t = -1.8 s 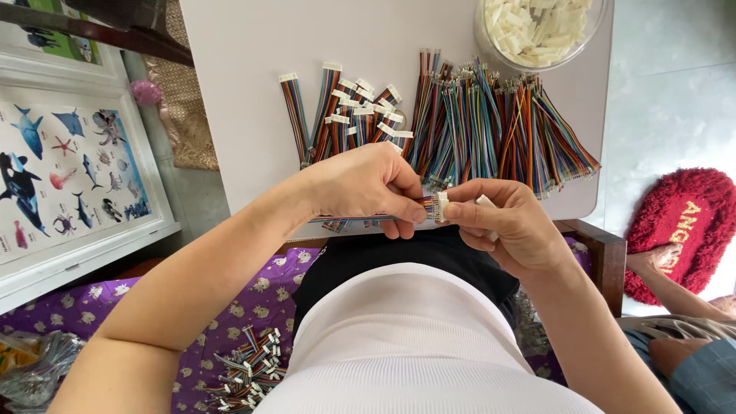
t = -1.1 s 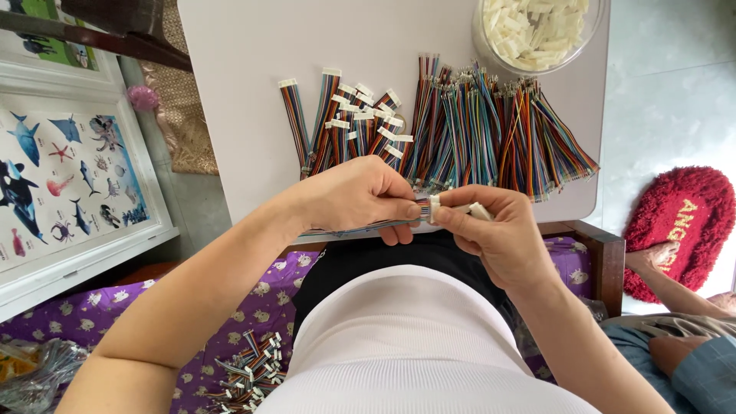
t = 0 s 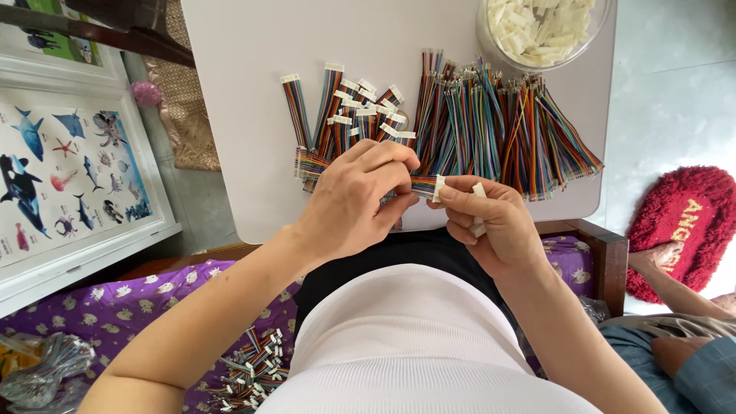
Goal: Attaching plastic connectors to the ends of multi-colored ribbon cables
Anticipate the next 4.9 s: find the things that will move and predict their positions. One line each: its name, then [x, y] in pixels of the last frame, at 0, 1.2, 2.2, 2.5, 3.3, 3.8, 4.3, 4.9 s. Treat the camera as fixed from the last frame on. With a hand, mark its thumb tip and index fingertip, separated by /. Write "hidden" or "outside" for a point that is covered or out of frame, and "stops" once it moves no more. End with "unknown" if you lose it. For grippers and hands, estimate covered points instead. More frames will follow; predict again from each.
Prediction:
rainbow ribbon cable: [368, 176] [340, 187] stops
rainbow ribbon cable: hidden hidden [465, 141] [470, 155] [432, 164] [412, 223] [415, 217] [412, 216]
white plastic connector: [438, 189] [387, 165] [394, 171] stops
handful of white plastic connectors: [478, 209] [556, 189] [490, 230] [486, 234] hidden hidden [493, 224] [489, 226]
left hand: [413, 190]/[397, 196] [400, 172]/[387, 147] [459, 202]/[459, 201] [468, 168]/[495, 178] [435, 130]/[451, 131] [464, 196]/[465, 195] [456, 193]/[462, 196] [456, 191]/[460, 192]
right hand: [441, 194]/[436, 185] [569, 140]/[540, 162] [478, 185]/[458, 200] [484, 198]/[462, 216] [442, 238]/[436, 235] [478, 162]/[455, 165] [482, 159]/[456, 193] [475, 163]/[450, 174]

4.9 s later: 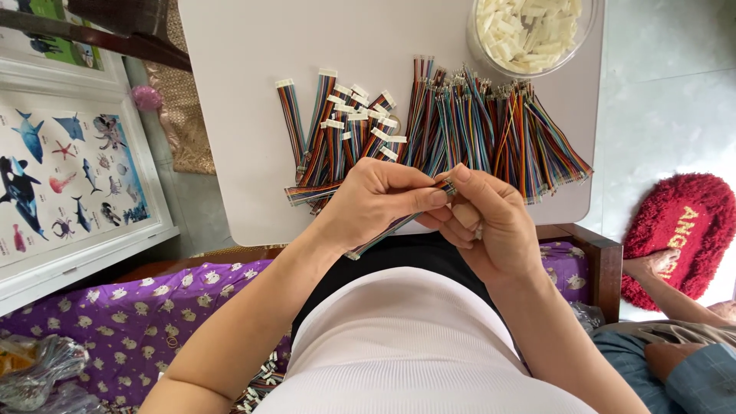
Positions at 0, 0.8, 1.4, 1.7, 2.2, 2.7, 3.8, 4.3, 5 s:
rainbow ribbon cable: [400, 220] [399, 222] [398, 215] [398, 209] [391, 225] [393, 228] [379, 229] [368, 232] [360, 231]
handful of white plastic connectors: [476, 230] [471, 230] [467, 240] [464, 240] [468, 236] [465, 237] [450, 244] [463, 242] [468, 241]
left hand: [443, 195]/[447, 196] [439, 195]/[445, 198] [439, 194]/[444, 196] [436, 190]/[441, 190] [437, 199]/[442, 201] [438, 200]/[443, 201] [419, 225]/[428, 224] [416, 226]/[416, 229] [412, 231]/[409, 233]
right hand: [463, 169]/[438, 179] [456, 173]/[433, 184] [459, 188]/[437, 184] [458, 182]/[433, 182] [456, 172]/[440, 206] [454, 179]/[432, 187] [423, 204]/[410, 192] [428, 223]/[418, 206] [431, 220]/[420, 200]

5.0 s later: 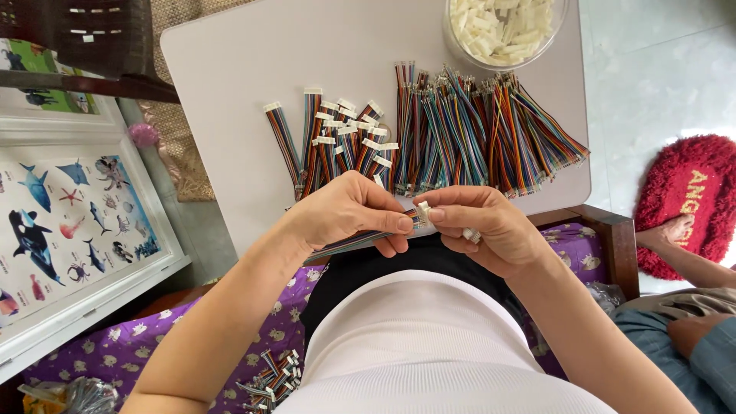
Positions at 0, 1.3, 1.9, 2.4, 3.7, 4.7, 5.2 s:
rainbow ribbon cable: [362, 238] [362, 239] [363, 239] [384, 211] [348, 208] [324, 185] [324, 185]
rainbow ribbon cable: hidden hidden hidden hidden hidden [523, 140] [484, 157]
white plastic connector: [423, 213] [421, 209] [420, 216] [418, 204] hidden [298, 144] [298, 144]
handful of white plastic connectors: [471, 235] [455, 208] [453, 215] [449, 203] [481, 205] [507, 224] [521, 235]
left hand: [413, 232]/[411, 234] [415, 226]/[411, 228] [409, 228]/[413, 232] [407, 217]/[401, 230] [357, 166]/[368, 164] [519, 189]/[518, 176] [485, 207]/[480, 175]
right hand: [432, 218]/[419, 200] [422, 213]/[421, 201] [420, 219]/[418, 204] [418, 209]/[419, 197] [459, 170]/[447, 176] [551, 169]/[546, 175] [500, 198]/[488, 202]

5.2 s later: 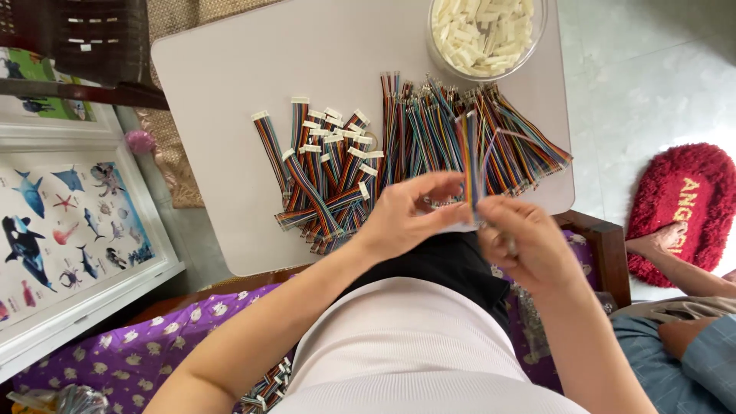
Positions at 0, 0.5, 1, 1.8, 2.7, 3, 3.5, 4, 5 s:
rainbow ribbon cable: [469, 164] [442, 183] [420, 141] [391, 184] [388, 231] [387, 232] [385, 232] [382, 232] [380, 217]
handful of white plastic connectors: [506, 241] [465, 256] hidden hidden [464, 210] [464, 219] [462, 221] [460, 224] [456, 207]
left hand: [469, 214]/[466, 182] [440, 210]/[443, 209] [424, 180]/[427, 178] [376, 120]/[391, 115] [432, 196]/[436, 198] [431, 196]/[434, 198] [427, 201]/[433, 200] [421, 197]/[426, 197] [413, 187]/[419, 187]
right hand: [486, 205]/[474, 208] [439, 224]/[433, 244] [430, 215]/[418, 209] [414, 244]/[407, 248] [446, 165]/[428, 175] [446, 161]/[425, 175] [435, 168]/[426, 178] [442, 171]/[420, 181] [449, 160]/[428, 156]

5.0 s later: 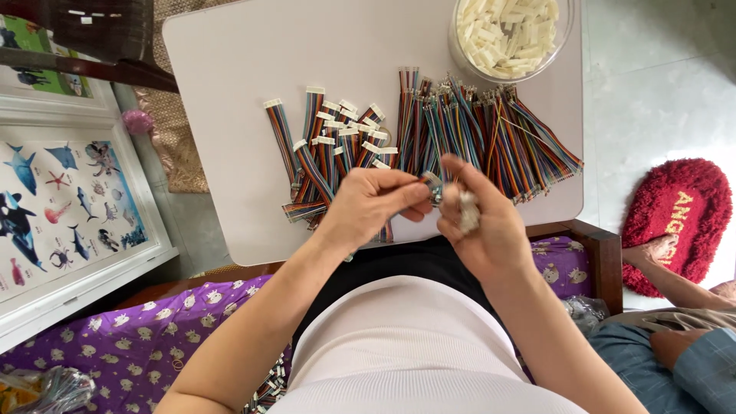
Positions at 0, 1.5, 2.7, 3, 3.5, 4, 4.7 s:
rainbow ribbon cable: [391, 219] [369, 239] [366, 237] [366, 239] [366, 241] [365, 237] [361, 237]
handful of white plastic connectors: [467, 213] [478, 239] [478, 238] [478, 240] [472, 217] [472, 218] [470, 243]
left hand: [426, 190]/[431, 191] [420, 233]/[423, 232] [422, 227]/[421, 231] [421, 229]/[423, 230] [422, 230]/[420, 234] [410, 220]/[413, 224] [408, 222]/[410, 226]
right hand: [463, 165]/[442, 160] [441, 221]/[428, 206] [440, 218]/[430, 202] [437, 218]/[428, 202] [431, 216]/[431, 206] [431, 220]/[429, 208] [430, 222]/[422, 213]

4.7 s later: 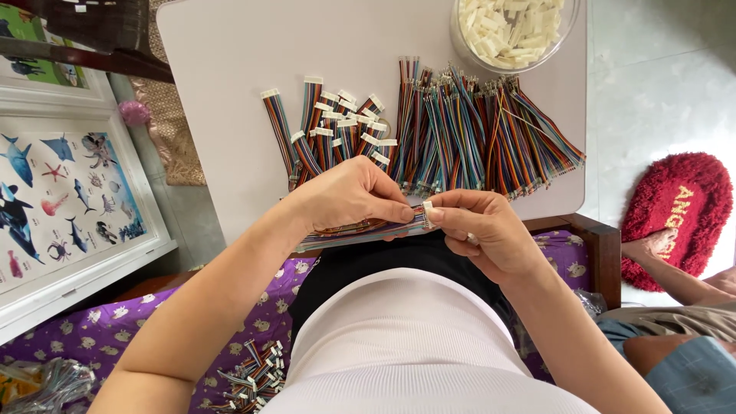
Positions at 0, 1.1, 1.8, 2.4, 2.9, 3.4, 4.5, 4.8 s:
rainbow ribbon cable: [362, 231] [370, 228] [390, 204] [353, 197] [352, 205] [335, 178] [326, 178] [326, 178]
rainbow ribbon cable: hidden hidden hidden hidden hidden [549, 128] [436, 144] [428, 143]
white plastic connector: [429, 213] [423, 210] [421, 199] [425, 196] [422, 201] [327, 129] [349, 128] [349, 128]
handful of white plastic connectors: [473, 238] [463, 214] [460, 208] [460, 231] [457, 236] hidden [465, 247] hidden
left hand: [410, 216]/[412, 220] [405, 208]/[407, 222] [410, 206]/[405, 219] [407, 202]/[394, 207] [411, 214]/[397, 214] [351, 168]/[341, 142] [428, 184]/[428, 190] [444, 192]/[449, 193]
right hand: [432, 216]/[424, 207] [421, 212]/[421, 204] [421, 201]/[420, 194] [427, 197]/[422, 193] [426, 200]/[417, 198] [578, 164]/[592, 150] [443, 209]/[423, 210] [435, 212]/[424, 203]

